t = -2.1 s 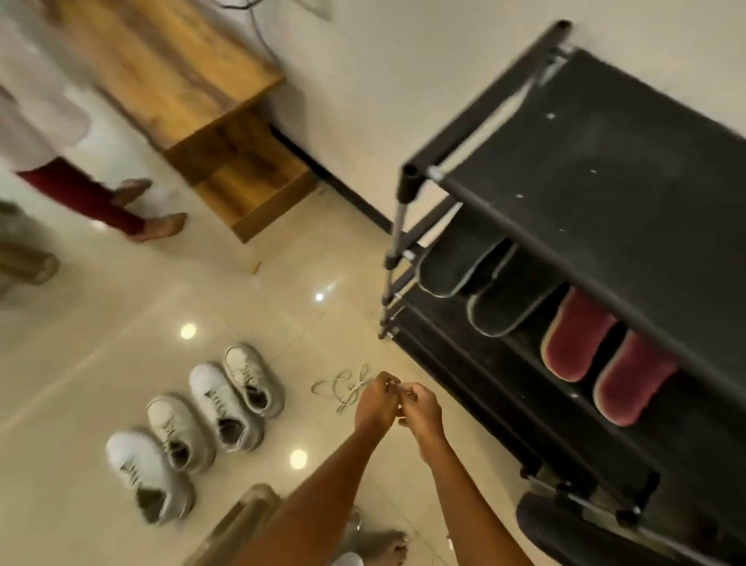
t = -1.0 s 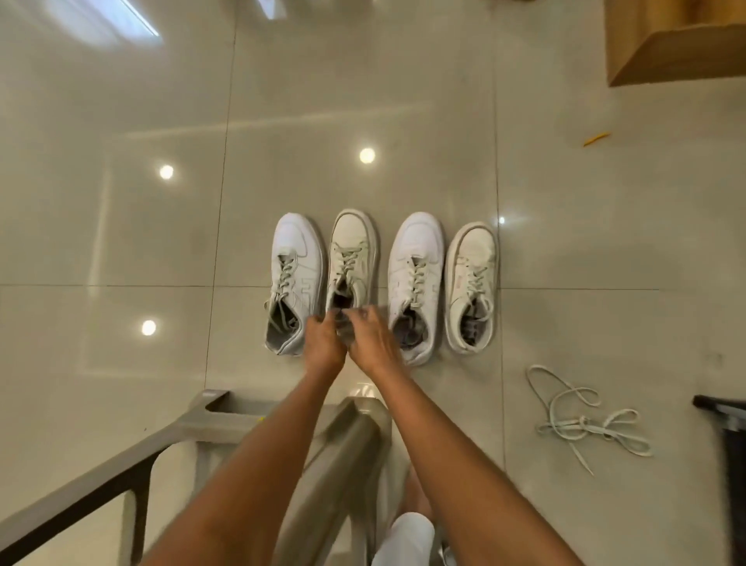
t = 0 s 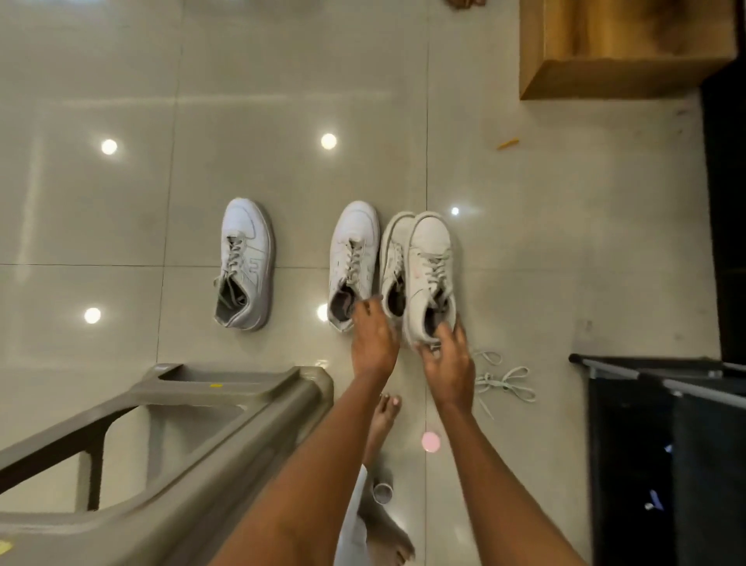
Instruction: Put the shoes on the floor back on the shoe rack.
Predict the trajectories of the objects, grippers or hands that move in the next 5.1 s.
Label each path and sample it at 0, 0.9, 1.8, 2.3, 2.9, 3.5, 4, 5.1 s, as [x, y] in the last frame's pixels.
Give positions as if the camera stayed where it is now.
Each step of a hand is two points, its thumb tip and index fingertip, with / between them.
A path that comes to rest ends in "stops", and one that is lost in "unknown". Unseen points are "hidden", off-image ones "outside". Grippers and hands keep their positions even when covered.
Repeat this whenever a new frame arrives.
cream sneaker with pink heel: [430, 278] [507, 306] [629, 409] outside hidden hidden hidden hidden
cream sneaker with pink heel: [395, 263] [436, 292] [546, 347] outside hidden hidden hidden hidden
left hand: [391, 320]/[379, 295] [426, 354]/[419, 356] [498, 413]/[498, 401] outside unknown
right hand: [418, 343]/[432, 330] [470, 368]/[494, 359] [572, 459]/[614, 453] outside unknown

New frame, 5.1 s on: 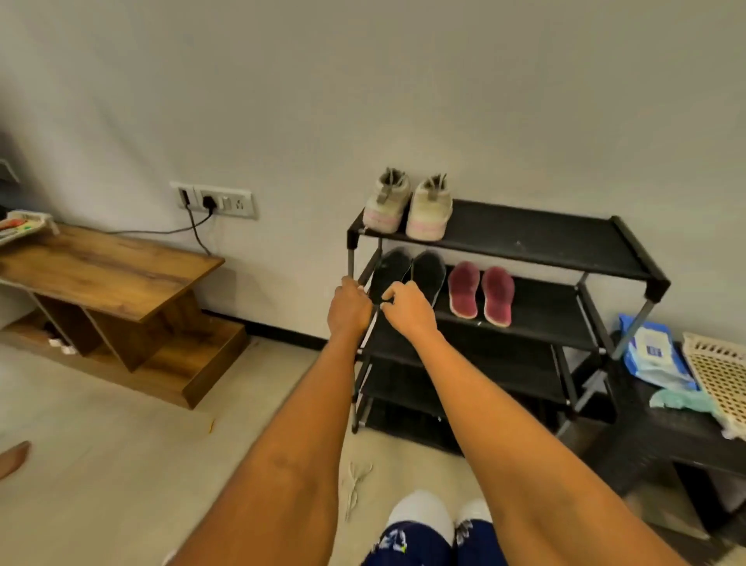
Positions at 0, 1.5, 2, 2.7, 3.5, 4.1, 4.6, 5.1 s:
white sneaker: outside outside outside outside [236, 515] [261, 480] [325, 429] [353, 434]
white sneaker: outside outside outside outside outside outside [291, 479] [309, 478]
left hand: [359, 287]/[358, 287] outside outside outside outside outside [314, 505]/[307, 503] [328, 501]/[321, 502]
right hand: [385, 302]/[386, 296] outside outside outside [283, 553]/[278, 543] [298, 533]/[293, 516] [345, 483]/[347, 468] [364, 478]/[364, 460]

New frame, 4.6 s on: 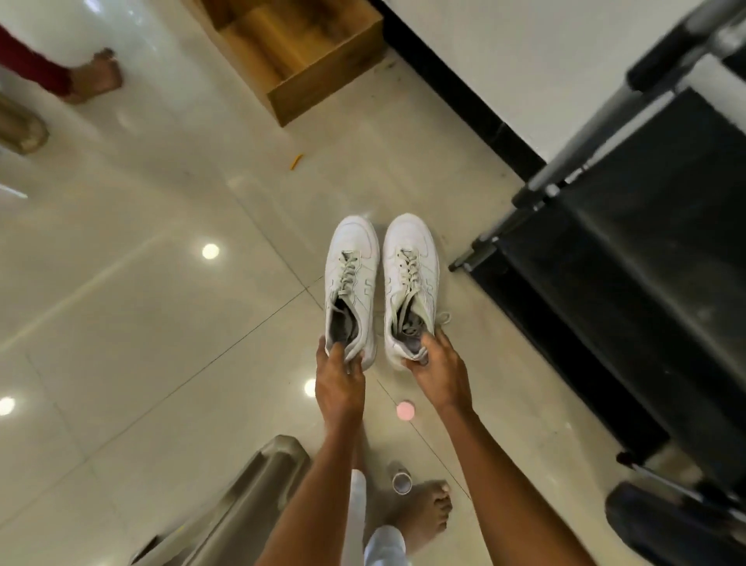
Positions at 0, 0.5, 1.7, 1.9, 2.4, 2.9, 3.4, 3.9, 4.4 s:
white sneaker: [410, 286] [447, 324] hidden hidden hidden hidden hidden hidden hidden
white sneaker: [351, 288] [373, 307] hidden hidden hidden hidden hidden hidden hidden
left hand: [353, 358]/[347, 347] [370, 370]/[363, 362] unknown
right hand: [403, 360]/[416, 340] [429, 375]/[443, 350] unknown

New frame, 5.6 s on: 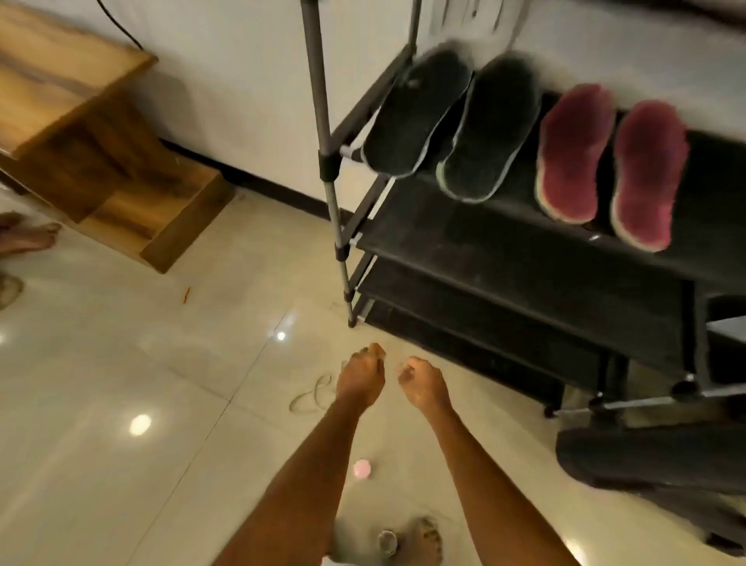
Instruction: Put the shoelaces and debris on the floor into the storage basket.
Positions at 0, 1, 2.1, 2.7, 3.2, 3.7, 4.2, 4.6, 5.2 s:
white shoelace: [315, 396] [343, 409] hidden hidden hidden hidden hidden hidden hidden
left hand: [379, 358]/[383, 355] [345, 394]/[351, 392] unknown
right hand: [403, 367]/[401, 371] [348, 393]/[347, 377] unknown

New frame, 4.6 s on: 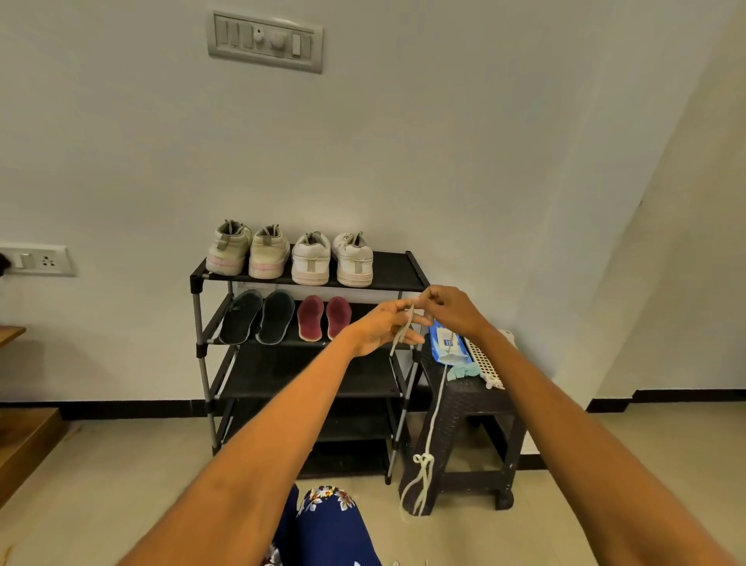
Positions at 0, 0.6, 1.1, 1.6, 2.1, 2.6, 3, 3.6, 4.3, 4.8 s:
white shoelace: [432, 426] [419, 424] [462, 411] [440, 399] [422, 336] [441, 354] [413, 408] [446, 377] [422, 337] [425, 328]
left hand: [412, 314]/[427, 307] [409, 294]/[423, 301] [424, 305]/[442, 312] [415, 316]/[425, 317] [413, 331]/[421, 344] [394, 312]/[400, 319] [415, 317]/[424, 328] [418, 318]/[437, 330] [422, 323]/[438, 333] [418, 301]/[430, 305]
right hand: [414, 297]/[418, 308] [411, 333]/[411, 347] [433, 291]/[438, 309] [418, 338]/[415, 352] [428, 342]/[431, 341] [442, 368]/[446, 383] [428, 327]/[420, 325] [432, 307]/[426, 305] [435, 307]/[435, 322] [425, 339]/[418, 351]

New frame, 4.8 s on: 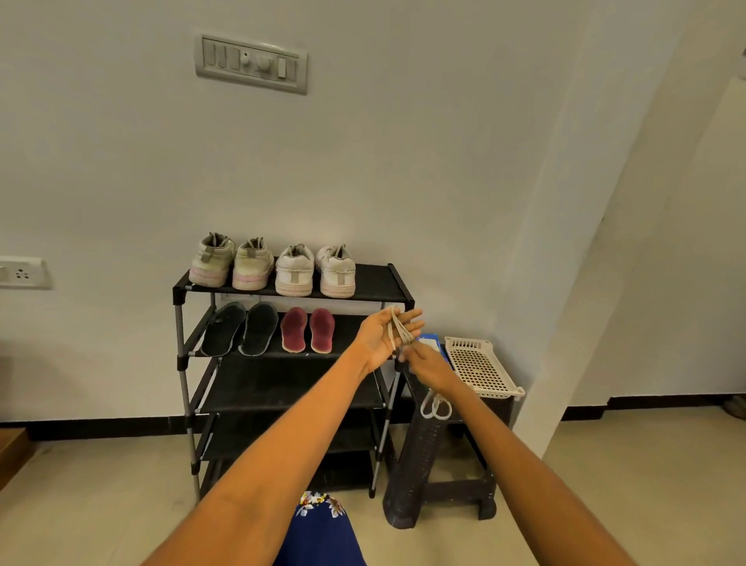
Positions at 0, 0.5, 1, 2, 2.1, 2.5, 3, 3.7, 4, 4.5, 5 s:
white shoelace: [403, 335] [413, 336] [392, 336] [385, 346] [386, 345] [368, 345] [377, 349] [362, 361] [368, 363] [363, 340] [387, 359]
left hand: [396, 309]/[407, 312] [400, 338]/[409, 354] [388, 315]/[395, 323] [375, 341]/[388, 350] [373, 339]/[383, 350] [375, 340]/[376, 350] [367, 329]/[371, 341] [377, 336]/[380, 355] [382, 333]/[389, 352] [363, 320]/[376, 327] [390, 348]/[403, 364]
right hand: [403, 346]/[397, 358] [417, 332]/[424, 341] [421, 348]/[427, 369] [391, 352]/[385, 358] [387, 346]/[389, 342] [377, 347]/[376, 347] [386, 344]/[385, 364] [376, 352]/[367, 345] [384, 343]/[367, 352] [375, 349]/[369, 359] [397, 325]/[404, 345]

